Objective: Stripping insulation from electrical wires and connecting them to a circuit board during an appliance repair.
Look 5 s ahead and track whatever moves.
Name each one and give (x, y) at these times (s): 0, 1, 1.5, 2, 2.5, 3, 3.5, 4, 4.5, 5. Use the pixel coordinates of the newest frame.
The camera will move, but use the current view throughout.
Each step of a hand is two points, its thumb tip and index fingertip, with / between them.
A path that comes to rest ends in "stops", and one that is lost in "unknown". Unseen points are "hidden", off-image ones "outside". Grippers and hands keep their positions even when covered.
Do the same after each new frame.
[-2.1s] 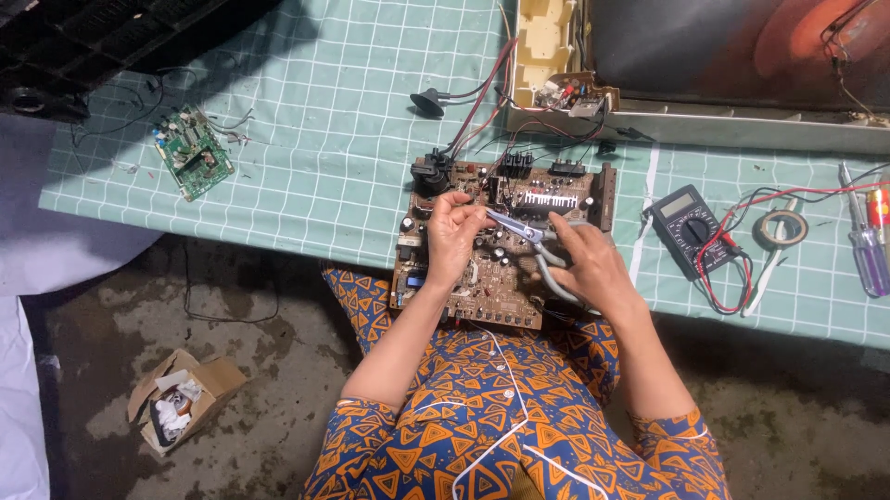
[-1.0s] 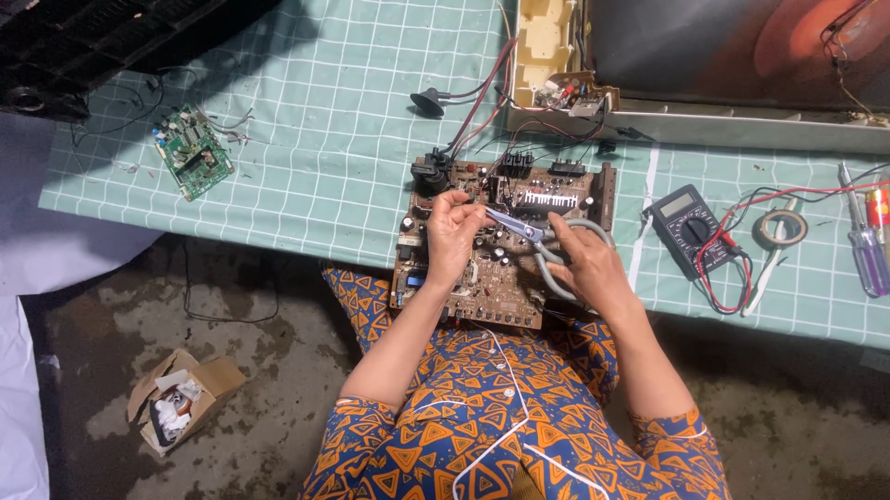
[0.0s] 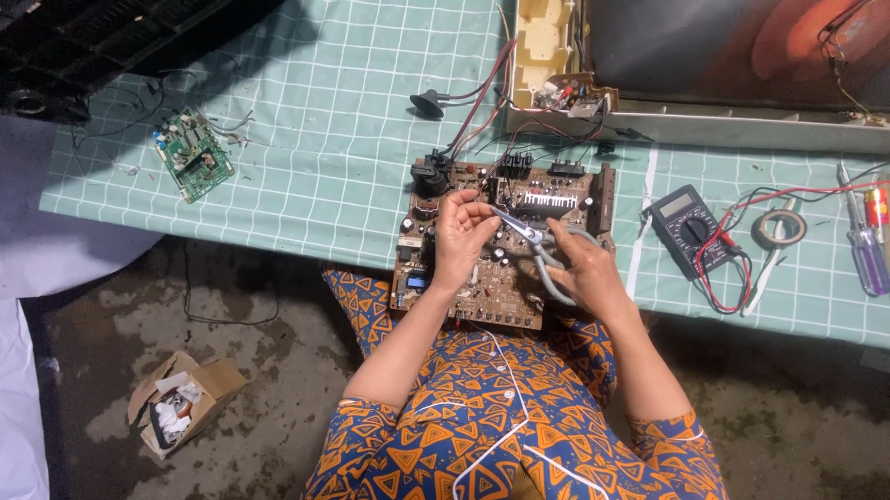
grey-handled scissors: (542, 244) (815, 264) stops
thin dark wire: (488, 207) (506, 214) (507, 205) (515, 213) (532, 222) (532, 230) (534, 231) (527, 222) stops
left hand: (500, 217)/(475, 189) (496, 228)/(496, 209) (507, 213)/(504, 195) (509, 232)/(495, 183) (525, 235)/(528, 230) (523, 230)/(524, 229) stops
right hand: (545, 269)/(549, 223) (790, 280)/(831, 273) (678, 232)/(694, 224) (523, 229)/(517, 214) (540, 230)/(535, 233) (544, 238)/(542, 236) (542, 241)/(535, 244) (533, 226)/(531, 219) (526, 224)/(525, 218) (527, 225)/(524, 219)

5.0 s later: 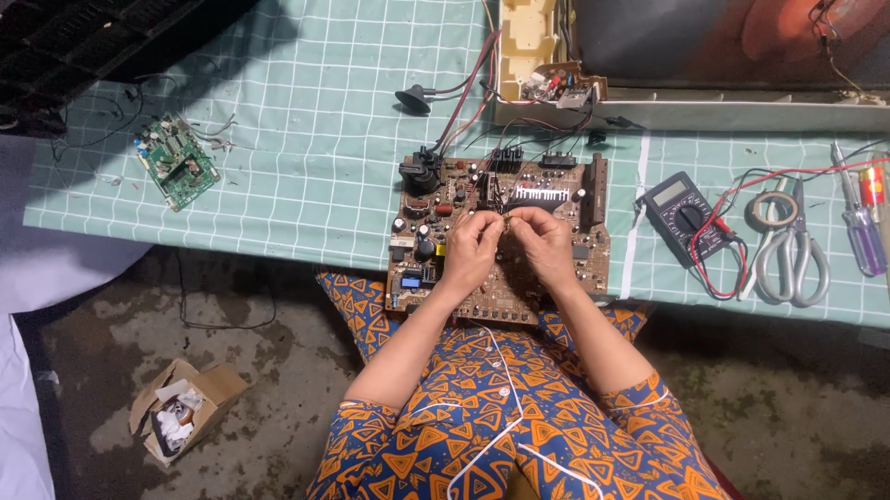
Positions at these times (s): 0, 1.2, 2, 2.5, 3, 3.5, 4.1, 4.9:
grey-handled scissors: (795, 246) (795, 246) (795, 246) (795, 246) (795, 246) (794, 241) (861, 277) (523, 244)
thin dark wire: (506, 215) (516, 214) (515, 215) (515, 217) (518, 219) (488, 208) (484, 207) (472, 207)
left hand: (502, 224)/(504, 226) (508, 226)/(511, 224) (505, 222)/(511, 219) (510, 228)/(513, 224) (502, 224)/(507, 221) (485, 218)/(484, 216) (477, 217)/(478, 204) (464, 212)/(471, 210)
right hand: (511, 221)/(507, 216) (521, 219)/(522, 202) (520, 219)/(520, 214) (519, 219)/(519, 220) (540, 213)/(537, 213) (787, 249)/(814, 241) (848, 278)/(882, 270) (524, 272)/(533, 217)

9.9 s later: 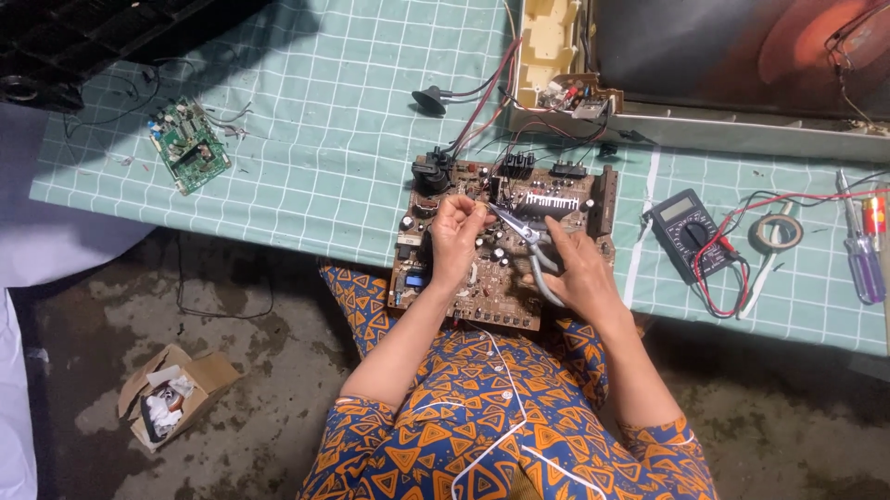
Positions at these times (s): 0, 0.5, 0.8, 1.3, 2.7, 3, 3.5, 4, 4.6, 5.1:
left hand: (481, 207)/(471, 203) (490, 209)/(475, 186) (486, 207)/(473, 183) (494, 212)/(474, 174) (472, 204)/(475, 193) stops
right hand: (526, 275)/(546, 221) (526, 275)/(549, 218) (521, 277)/(547, 217) (523, 279)/(557, 209) (526, 280)/(541, 219) (531, 274)/(543, 215) (536, 274)/(545, 209) (540, 274)/(546, 219) (545, 271)/(546, 222) (548, 268)/(548, 224)

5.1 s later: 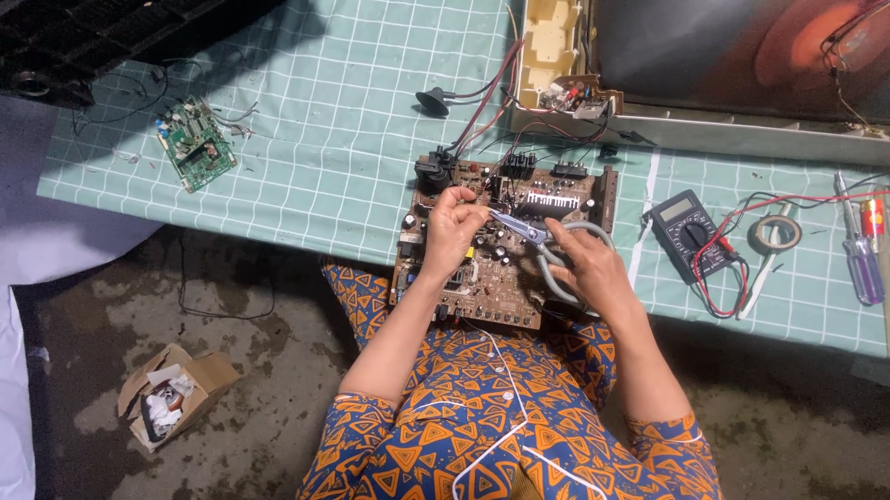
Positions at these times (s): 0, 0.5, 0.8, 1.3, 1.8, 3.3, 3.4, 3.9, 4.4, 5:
grey-handled scissors: (544, 242) (546, 243) (546, 242) (563, 246) (639, 246) (631, 247) stops
thin dark wire: (485, 207) (486, 208) (487, 207) (492, 207) (497, 210) (507, 216) stops
left hand: (485, 214)/(473, 195) (486, 215)/(473, 195) (486, 215)/(473, 195) (486, 213)/(473, 194) (487, 213)/(474, 195) (503, 224)/(506, 221) (504, 224)/(507, 221) (501, 220)/(502, 220) (497, 211)/(499, 212) (506, 214)/(506, 214)
right hand: (549, 268)/(550, 224) (550, 266)/(550, 225) (551, 265)/(548, 224) (552, 262)/(564, 218) (629, 256)/(657, 234) (509, 226)/(505, 225) (510, 227)/(504, 225) (513, 224)/(504, 232) (510, 225)/(506, 231) (514, 226)/(512, 223)

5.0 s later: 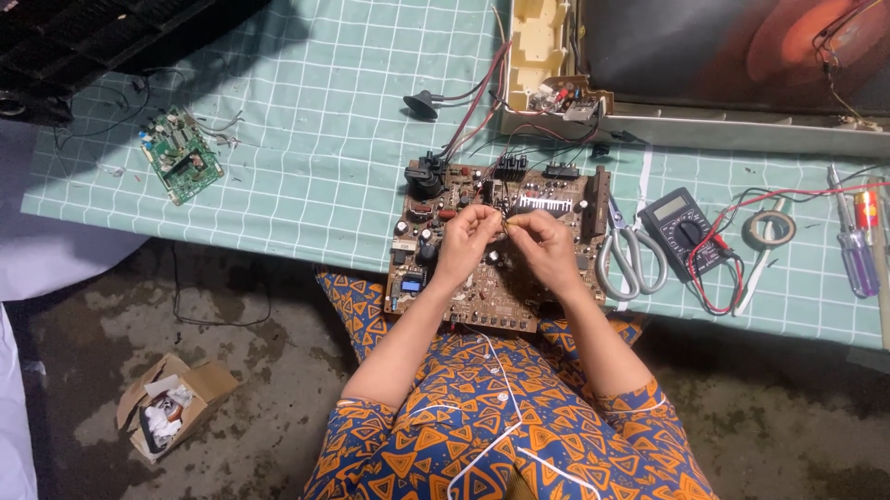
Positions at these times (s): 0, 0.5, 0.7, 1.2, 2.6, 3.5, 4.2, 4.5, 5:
thin dark wire: (505, 217) (514, 213) (514, 213) (514, 215) (518, 219) (519, 218) (521, 219) (531, 215) (537, 205)
left hand: (500, 215)/(501, 216) (511, 233)/(516, 216) (505, 229)/(513, 217) (506, 223)/(511, 221) (503, 225)/(512, 227) (506, 227)/(511, 226) (507, 223)/(512, 227) (519, 219)/(522, 222) (524, 214)/(528, 220)
right hand: (508, 228)/(507, 224) (516, 222)/(514, 218) (511, 225)/(513, 217) (521, 220)/(517, 215) (553, 207)/(548, 206) (527, 222)/(521, 218) (530, 219)/(528, 215) (539, 212)/(540, 208) (555, 199)/(554, 195)

